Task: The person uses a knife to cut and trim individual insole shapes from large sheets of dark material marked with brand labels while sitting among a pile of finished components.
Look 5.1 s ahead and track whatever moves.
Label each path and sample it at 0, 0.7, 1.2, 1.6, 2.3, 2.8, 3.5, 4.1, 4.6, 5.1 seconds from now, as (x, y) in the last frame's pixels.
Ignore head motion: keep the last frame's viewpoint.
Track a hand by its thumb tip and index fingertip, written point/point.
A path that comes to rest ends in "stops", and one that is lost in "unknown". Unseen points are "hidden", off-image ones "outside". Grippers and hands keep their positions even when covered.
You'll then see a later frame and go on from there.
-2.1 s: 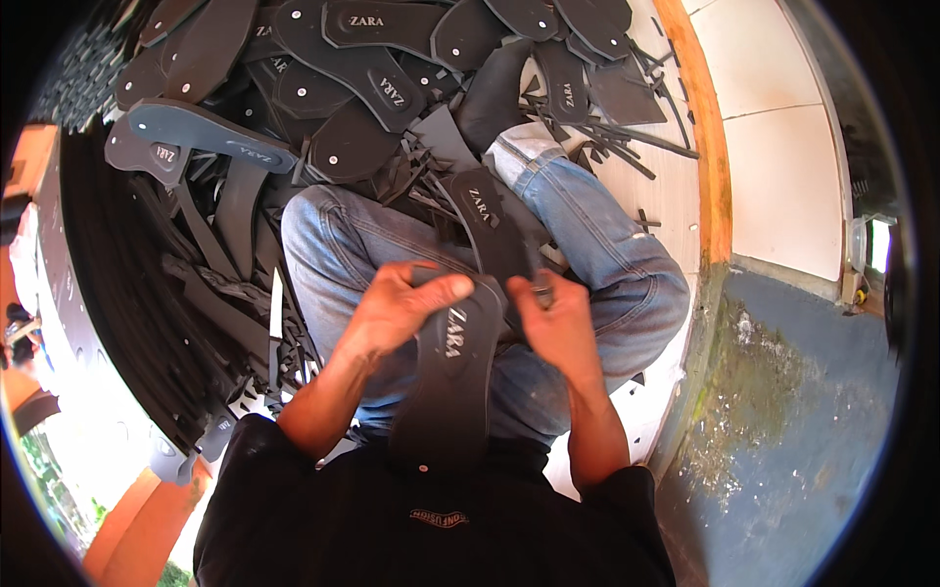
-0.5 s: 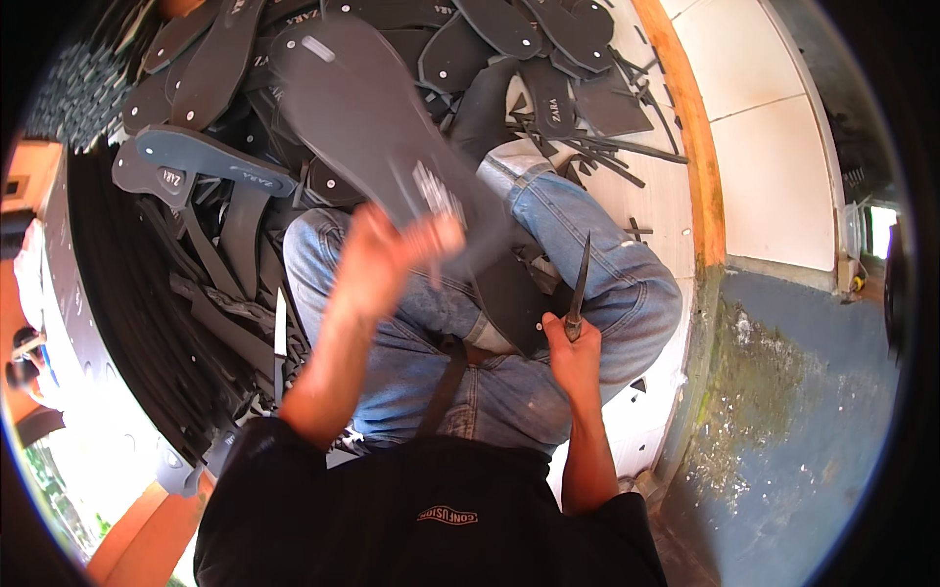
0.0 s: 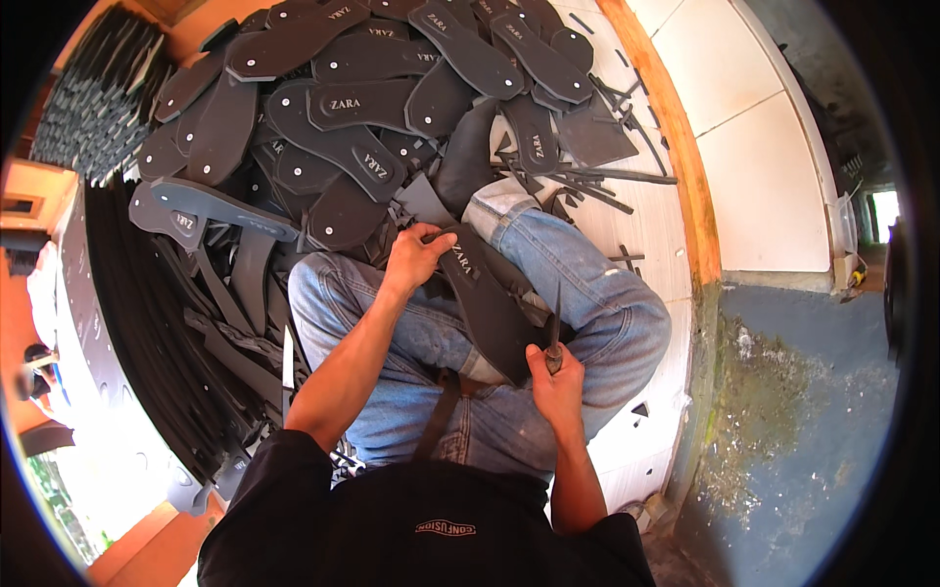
knife with dark handle: (557, 329) (511, 389) (516, 325) (612, 360) (538, 380) (527, 332) (510, 395) (518, 318) (615, 306) (544, 341)
dark ZARA insole: (488, 304) (426, 414) (414, 409) (440, 191) (434, 302) (408, 308) (413, 405) (447, 420) (451, 301) (442, 282)
left hand: (449, 233)/(439, 231) (455, 334)/(446, 341) (425, 307)/(422, 313) (373, 286)/(385, 270) (493, 361)/(491, 344) (463, 375)/(460, 353) (433, 340)/(441, 338) (475, 373)/(480, 368) (492, 345)/(505, 332) (478, 284)/(490, 292)
right hand: (535, 348)/(545, 369) (503, 395)/(517, 407) (504, 320)/(509, 326) (569, 374)/(574, 400) (533, 394)/(543, 408) (496, 369)/(499, 386) (501, 398)/(526, 415) (490, 336)/(499, 341) (544, 318)/(544, 329) (536, 354)/(548, 377)

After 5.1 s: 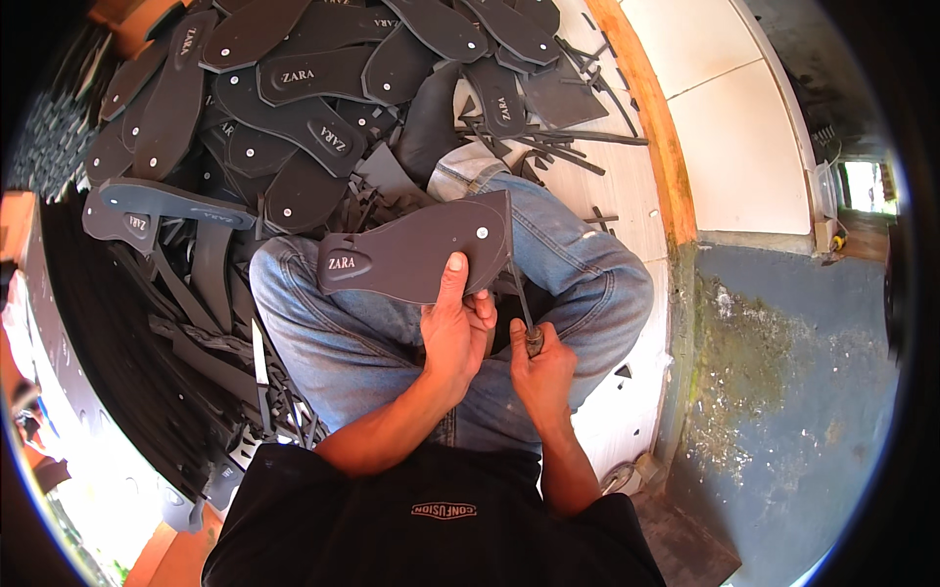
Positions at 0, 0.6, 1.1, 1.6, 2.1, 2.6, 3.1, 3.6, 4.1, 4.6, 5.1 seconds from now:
knife with dark handle: (524, 310) (511, 300) (541, 320) (516, 362) (548, 291) (524, 299) (505, 296) (492, 311) (231, 326) (305, 274) (777, 170)
dark ZARA insole: (419, 257) (414, 268) (410, 309) (406, 317) (414, 292) hidden hidden hidden hidden hidden hidden
large dark sheet with insole outlines: hidden hidden hidden hidden (63, 371) (63, 371) (87, 368) (89, 367) (106, 365) (137, 331) (354, 162)
left hand: (452, 255)/(465, 262) (452, 276)/(459, 277) (441, 340)/(449, 340) (437, 351)/(445, 351) (448, 335)/(443, 316) (116, 302)/(116, 291) (147, 477)/(146, 484) (153, 480)/(158, 492) (157, 465)/(175, 477) (135, 442)/(144, 403) (188, 346)/(188, 305)
right hand: (517, 324)/(532, 347) (499, 308)/(508, 322) (523, 328)/(536, 347) (513, 376)/(524, 382) (515, 322)/(522, 334) (510, 323)/(523, 339) (493, 319)/(511, 327) (483, 318)/(501, 321) (247, 379)/(269, 374) (293, 364)/(299, 345) (746, 186)/(738, 189)

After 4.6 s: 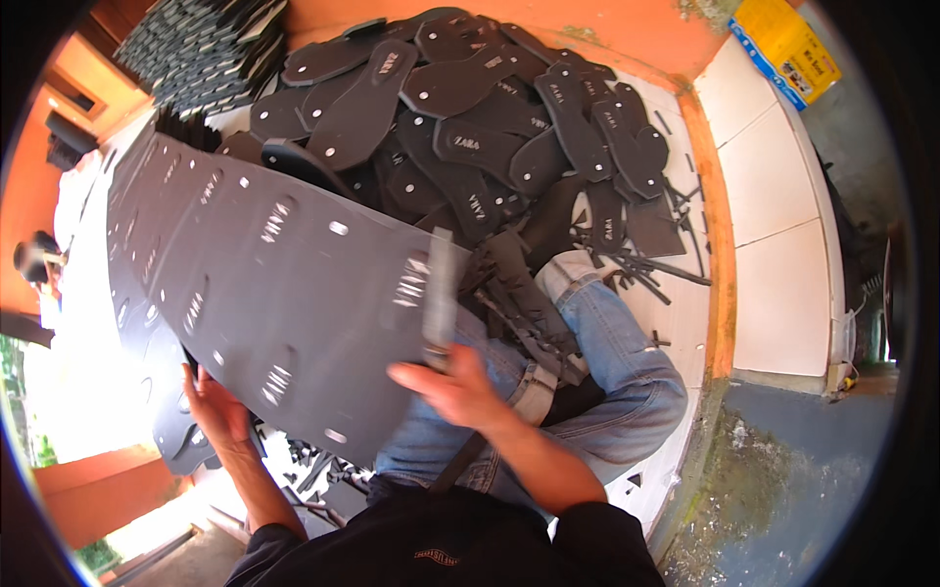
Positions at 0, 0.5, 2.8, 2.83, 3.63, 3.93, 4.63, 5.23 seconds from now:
knife with dark handle: (439, 305) (805, 317) (604, 372) (600, 374) (565, 402) (557, 403) (544, 403) (530, 383)
large dark sheet with insole outlines: (272, 279) (521, 239) (568, 286) (568, 289) (519, 289) (525, 296) (518, 300) (515, 299)
left hand: (184, 367)/(212, 341) (317, 316)/(328, 283) (472, 388)/(480, 385) (471, 387)/(480, 384) (447, 379)/(464, 383) (530, 340)/(530, 361) (528, 347)/(524, 371) (525, 348)/(521, 371)
right hand: (402, 370)/(406, 359) (778, 329)/(772, 332) (570, 388)/(558, 389) (567, 391)/(556, 393) (537, 427)/(538, 425) (541, 431)/(542, 426) (532, 419)/(531, 421) (517, 383)/(517, 383)

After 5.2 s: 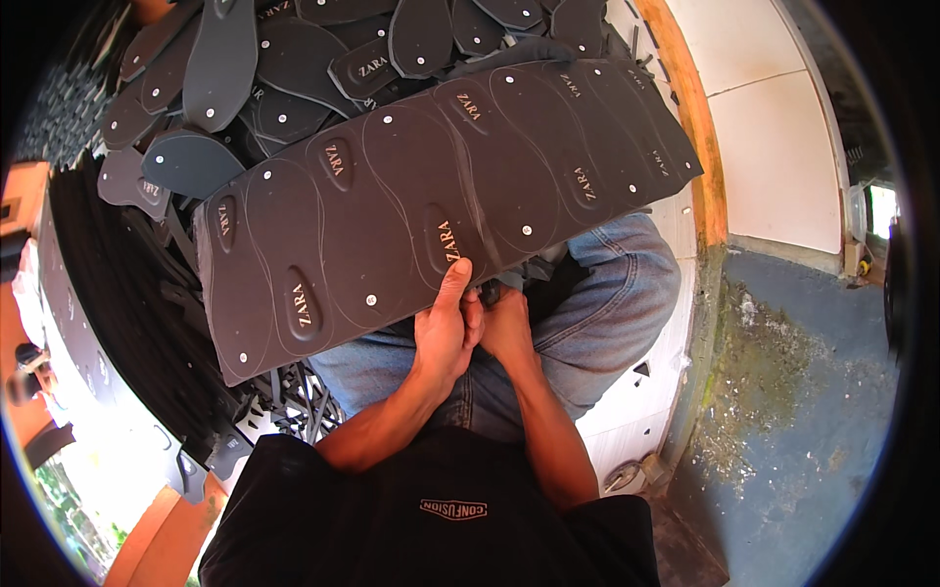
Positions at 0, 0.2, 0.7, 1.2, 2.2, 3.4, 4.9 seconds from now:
knife with dark handle: (489, 292) hidden hidden hidden (429, 112) (730, 399) (594, 311)
large dark sheet with insole outlines: (433, 201) (434, 201) (428, 195) (426, 192) (330, 310) (368, 269) (552, 202)
shorter dark sheet with insole outlines: hidden hidden hidden hidden (576, 158) (693, 247) (688, 238)
left hand: (461, 259)/(466, 288) (460, 258)/(468, 291) (462, 257)/(468, 290) (456, 258)/(464, 295) (396, 445)/(398, 432) (296, 385)/(289, 347) (475, 305)/(482, 308)
right hand: (474, 297)/(475, 295) (464, 268)/(469, 264) (467, 225)/(470, 216) (480, 184)/(482, 180) (417, 154)/(415, 183) (723, 380)/(706, 389) (559, 328)/(550, 327)

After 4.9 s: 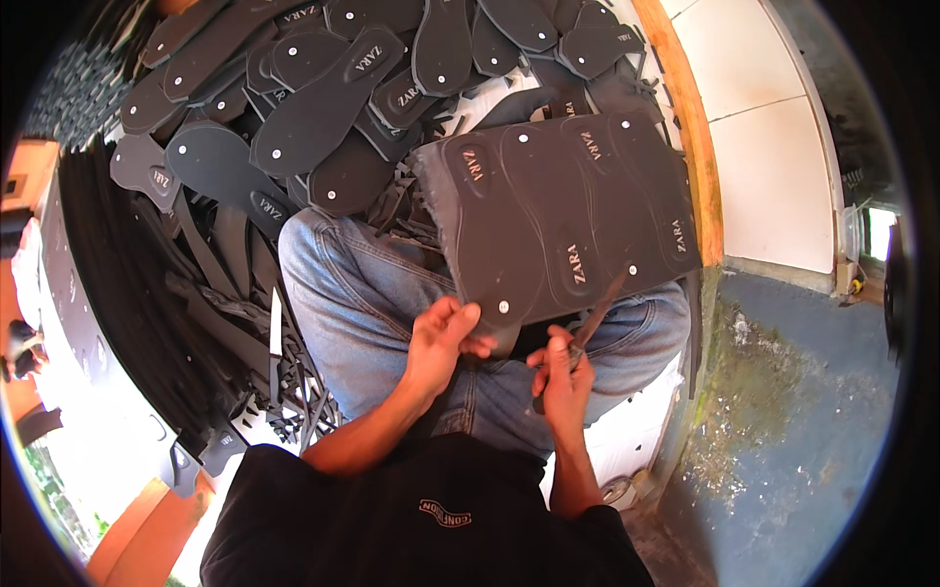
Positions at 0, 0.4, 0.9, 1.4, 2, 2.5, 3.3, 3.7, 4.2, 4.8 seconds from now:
knife with dark handle: (592, 323) (674, 295) (635, 211) (555, 265) (548, 349) (533, 350) hidden hidden hidden hidden
large dark sheet with insole outlines: (555, 217) (510, 250) (330, 262) (373, 280) (390, 271) (388, 269) (366, 278) (364, 283) (356, 265) (408, 367)
left hand: (478, 313)/(484, 317) (332, 305)/(376, 298) (401, 374)/(405, 345) (446, 315)/(473, 320) (476, 303)/(487, 307) (475, 310)/(481, 322) (468, 305)/(475, 328) (471, 301)/(481, 332) (406, 350)/(404, 346) (440, 256)/(410, 263)
right hand: (558, 338)/(549, 338) (623, 329)/(611, 298) (605, 226)/(579, 234) (498, 295)/(496, 313) (540, 363)/(556, 379) (527, 362)/(536, 377) (482, 310)/(487, 296) (452, 293)/(460, 268) (445, 271)/(453, 251) (485, 370)/(499, 355)

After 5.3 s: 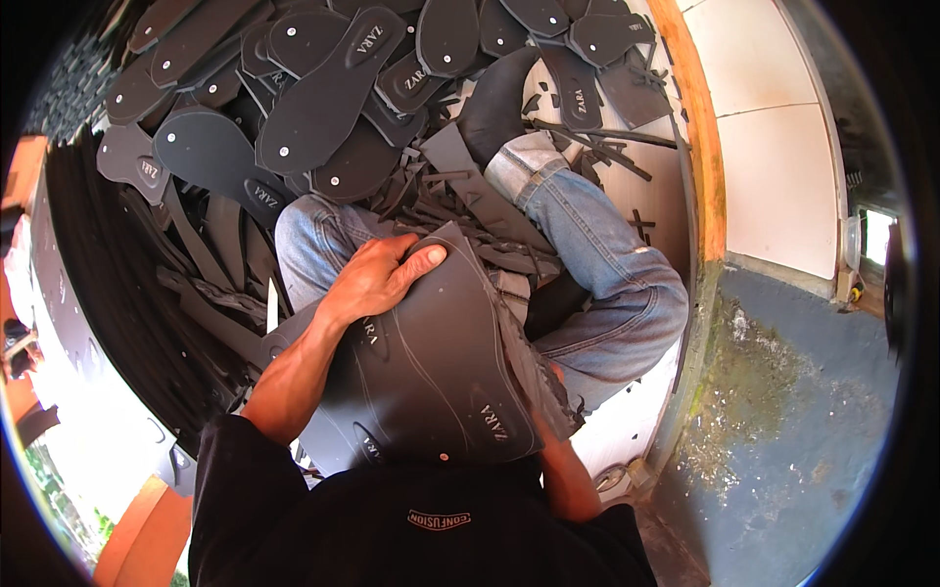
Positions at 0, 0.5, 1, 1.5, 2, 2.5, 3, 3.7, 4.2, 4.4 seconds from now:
knife with dark handle: hidden hidden (511, 252) (705, 216) (641, 310) (528, 395) (525, 393) (513, 386) (502, 373) hidden
large dark sheet with insole outlines: (411, 367) (405, 372) (400, 370) (505, 278) (489, 247) (505, 260) (502, 262) (493, 261) stops
left hand: (443, 254)/(414, 267) (447, 267)/(420, 274) (439, 260)/(420, 262) (261, 320)/(323, 305) (408, 313)/(412, 299) (426, 326)/(430, 314) (429, 332)/(433, 320) (429, 340)/(429, 327) stops
right hand: (499, 373)/(514, 364) (501, 317)/(509, 314) (486, 295)/(491, 305) (662, 231)/(658, 222) (613, 307)/(611, 313) (519, 422)/(515, 414) (519, 417)/(514, 415) (503, 393)/(503, 395) (489, 373)/(492, 364) (480, 361)/(485, 339)

